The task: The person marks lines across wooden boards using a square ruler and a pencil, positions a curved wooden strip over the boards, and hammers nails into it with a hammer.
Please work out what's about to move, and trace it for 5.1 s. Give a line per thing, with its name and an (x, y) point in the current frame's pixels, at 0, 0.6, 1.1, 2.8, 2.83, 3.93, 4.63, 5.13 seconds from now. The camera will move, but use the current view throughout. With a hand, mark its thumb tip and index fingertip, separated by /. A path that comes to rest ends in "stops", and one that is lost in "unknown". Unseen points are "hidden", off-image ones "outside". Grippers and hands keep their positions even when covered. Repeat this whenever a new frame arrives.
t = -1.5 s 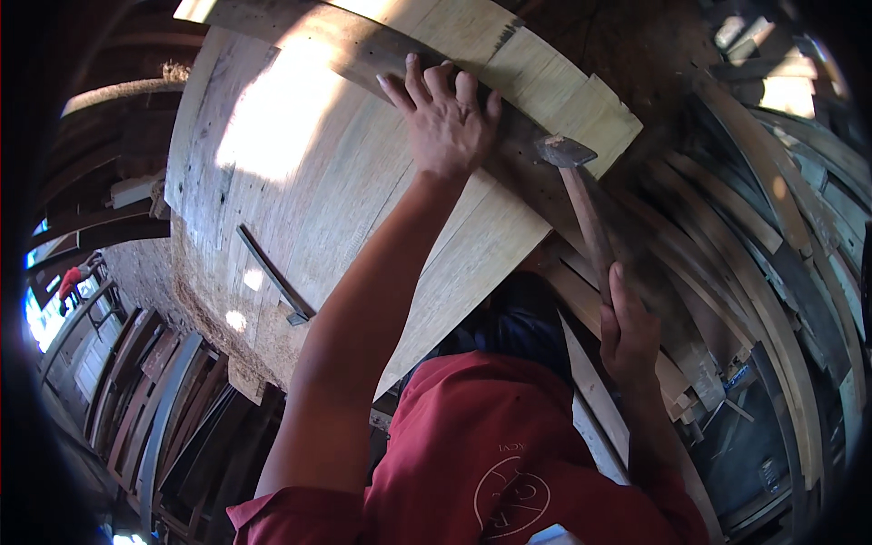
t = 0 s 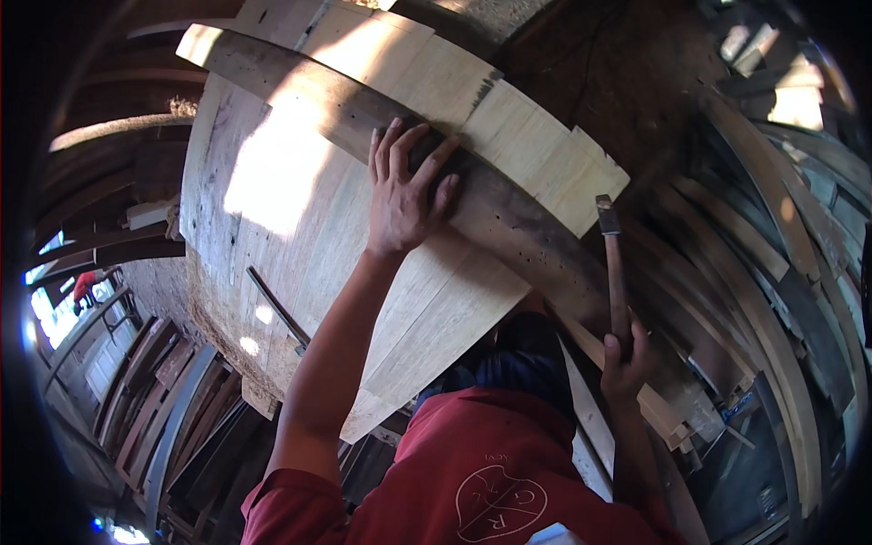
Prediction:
hammer with wooden handle: (614, 266) (523, 86) (364, 35) (633, 258) (632, 263) (549, 278) (397, 322) (397, 322)
metal square ruler: (278, 308) (278, 308) (278, 308) (278, 308) (278, 308) (278, 308) (278, 308) (283, 289)
left hand: (452, 176)/(452, 138) (363, 125)/(326, 104) (367, 126)/(334, 108) (408, 160)/(342, 118) (426, 173)/(353, 124) unknown
right hand: (608, 335)/(628, 308) (553, 167)/(562, 138) (381, 58)/(387, 39) (617, 320)/(643, 280) (617, 326)/(643, 288) (574, 337)/(571, 306) (470, 349)/(454, 312) (608, 166)/(644, 148)

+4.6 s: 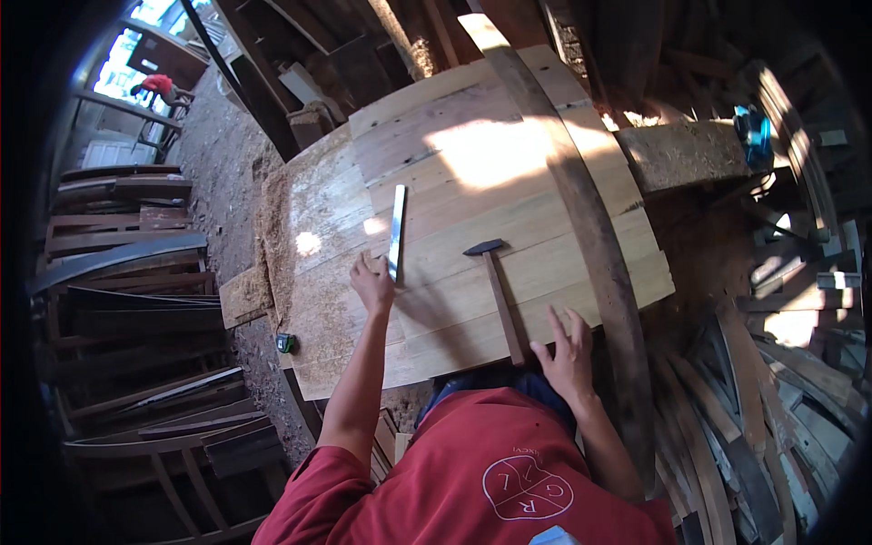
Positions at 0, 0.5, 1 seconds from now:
metal square ruler: (396, 236) (385, 229) (358, 233)
left hand: (387, 256)/(361, 251) (370, 228)/(364, 242) (334, 217)/(346, 228)
right hand: (537, 344)/(552, 305) (655, 284)/(676, 287) (640, 279)/(644, 277)

